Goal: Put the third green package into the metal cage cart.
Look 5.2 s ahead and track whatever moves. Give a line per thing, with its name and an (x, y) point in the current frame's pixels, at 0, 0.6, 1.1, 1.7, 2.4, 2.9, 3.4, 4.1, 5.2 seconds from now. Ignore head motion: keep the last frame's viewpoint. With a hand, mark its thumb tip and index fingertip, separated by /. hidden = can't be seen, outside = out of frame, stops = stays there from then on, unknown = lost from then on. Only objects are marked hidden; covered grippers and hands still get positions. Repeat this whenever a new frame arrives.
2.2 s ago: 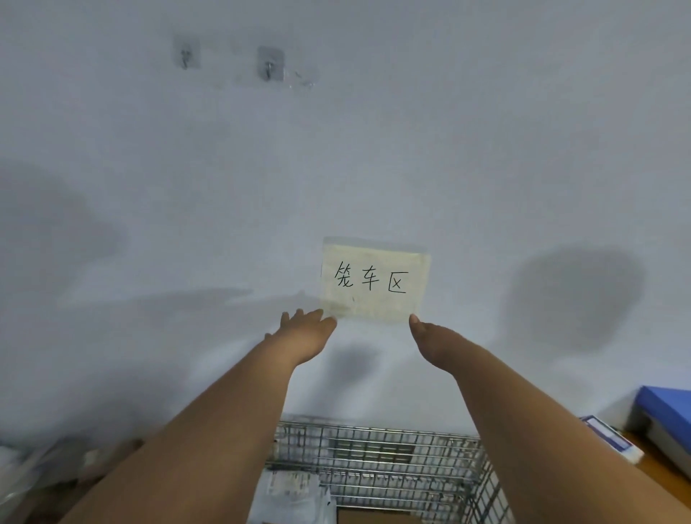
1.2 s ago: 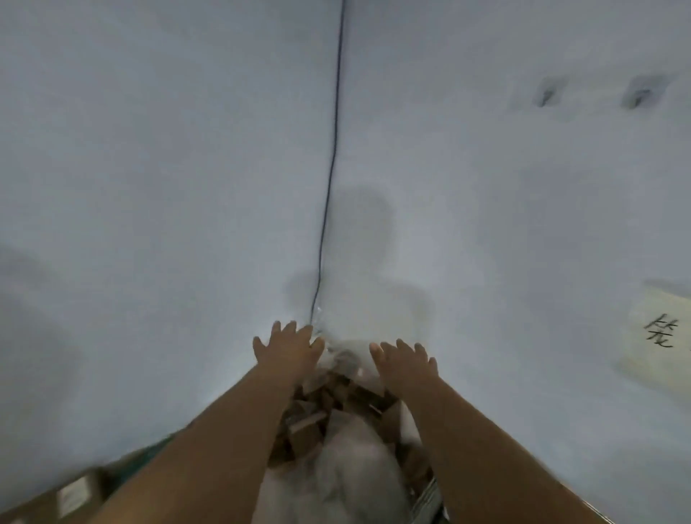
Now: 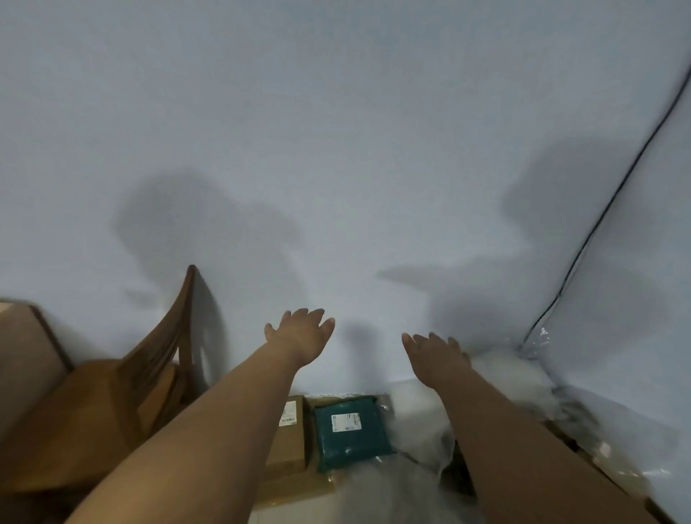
green plastic mailer package: (352, 432) (352, 432) (352, 432) (349, 429) (349, 428) (348, 425) (352, 390) (384, 227) (442, 218)
left hand: (328, 318)/(322, 315) (347, 292)/(340, 290) (336, 348)/(329, 348) (327, 425)/(319, 437) (327, 424)/(331, 441) (325, 424)/(327, 433) (327, 387)/(328, 398) (349, 223)/(348, 243) (406, 207)/(401, 231)
right hand: (420, 350)/(412, 332) (415, 297)/(420, 302) (389, 367)/(390, 363) (374, 425)/(380, 428) (370, 421)/(372, 438) (372, 421)/(369, 433) (384, 391)/(378, 399) (426, 236)/(415, 243) (500, 225)/(491, 237)

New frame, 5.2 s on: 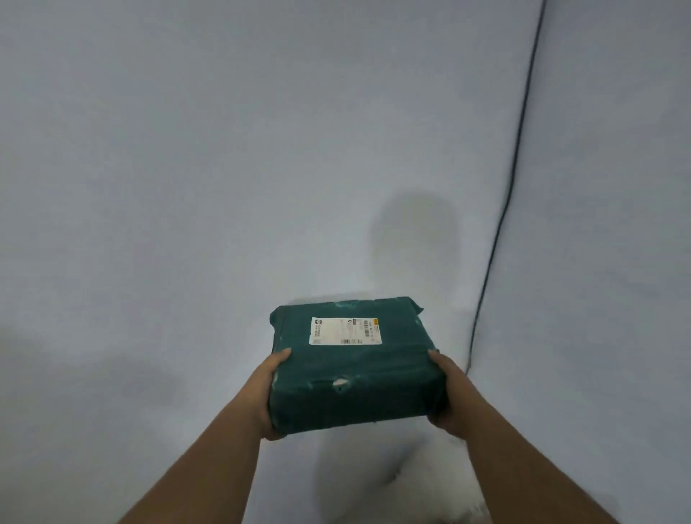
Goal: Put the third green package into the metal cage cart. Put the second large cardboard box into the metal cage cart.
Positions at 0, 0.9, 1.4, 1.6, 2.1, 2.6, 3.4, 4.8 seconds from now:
green plastic mailer package: (354, 362) hidden hidden hidden hidden hidden outside hidden
left hand: (304, 351)/(303, 379) outside unknown

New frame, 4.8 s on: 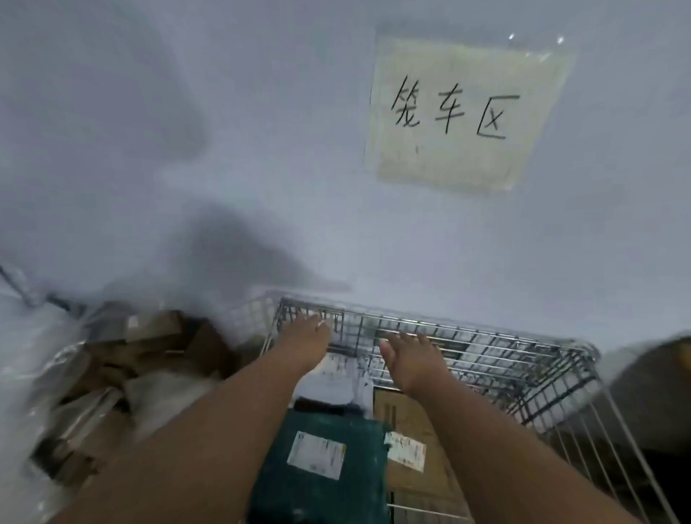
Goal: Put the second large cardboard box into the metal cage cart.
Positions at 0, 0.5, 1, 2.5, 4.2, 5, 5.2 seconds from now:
right hand: (382, 342)/(389, 333) (421, 237)/(419, 224) (359, 218)/(371, 201) unknown

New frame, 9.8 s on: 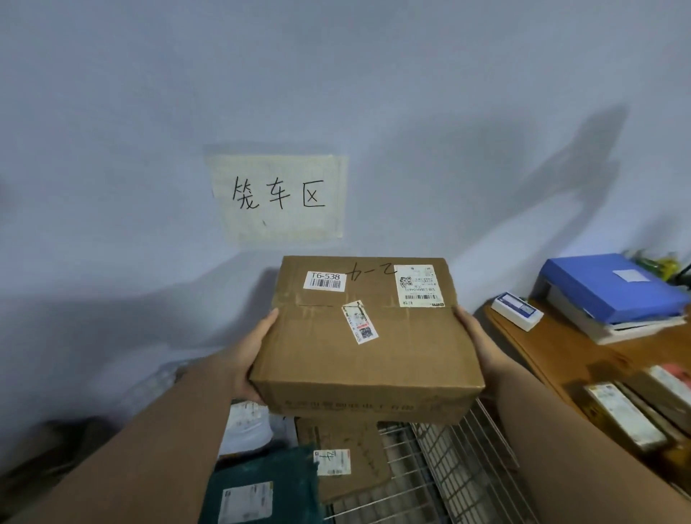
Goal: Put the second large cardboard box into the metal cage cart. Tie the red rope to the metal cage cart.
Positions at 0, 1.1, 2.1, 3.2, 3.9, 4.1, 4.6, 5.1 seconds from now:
large cardboard box labeled T6-538: (365, 335) (365, 428) (352, 430) (359, 437) stops
left hand: (283, 309)/(301, 344) (328, 438)/(316, 442) (324, 433)/(306, 421) (366, 220)/(342, 204) (581, 330)/(554, 302) (632, 350)/(601, 325) (585, 489)/(581, 483) outside
right hand: (452, 307)/(431, 336) (402, 413)/(397, 417) (376, 407)/(385, 398) (439, 221)/(435, 208) outside outside outside/(645, 501) outside

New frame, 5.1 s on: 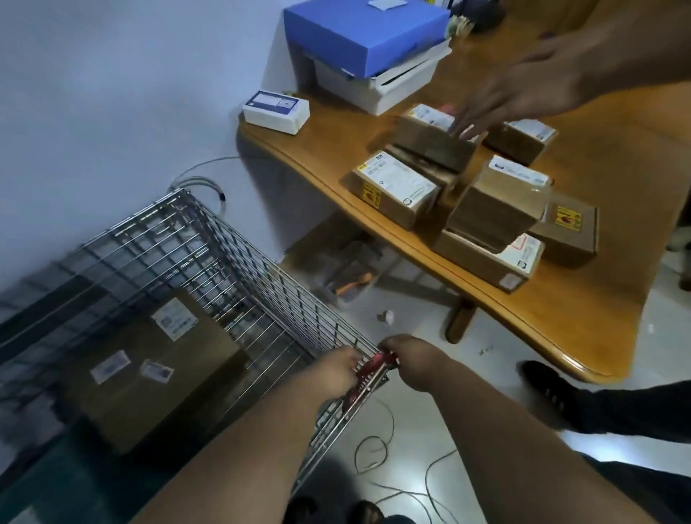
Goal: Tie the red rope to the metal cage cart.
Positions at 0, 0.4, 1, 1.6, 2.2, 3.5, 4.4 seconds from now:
red rope: (370, 370) (379, 356) (275, 224) hidden hidden outside outside
left hand: (350, 379)/(362, 362) (363, 364)/(363, 370) (277, 249)/(279, 253) outside unknown
right hand: (403, 361)/(381, 347) (404, 342)/(402, 351) (324, 216)/(319, 214) unknown

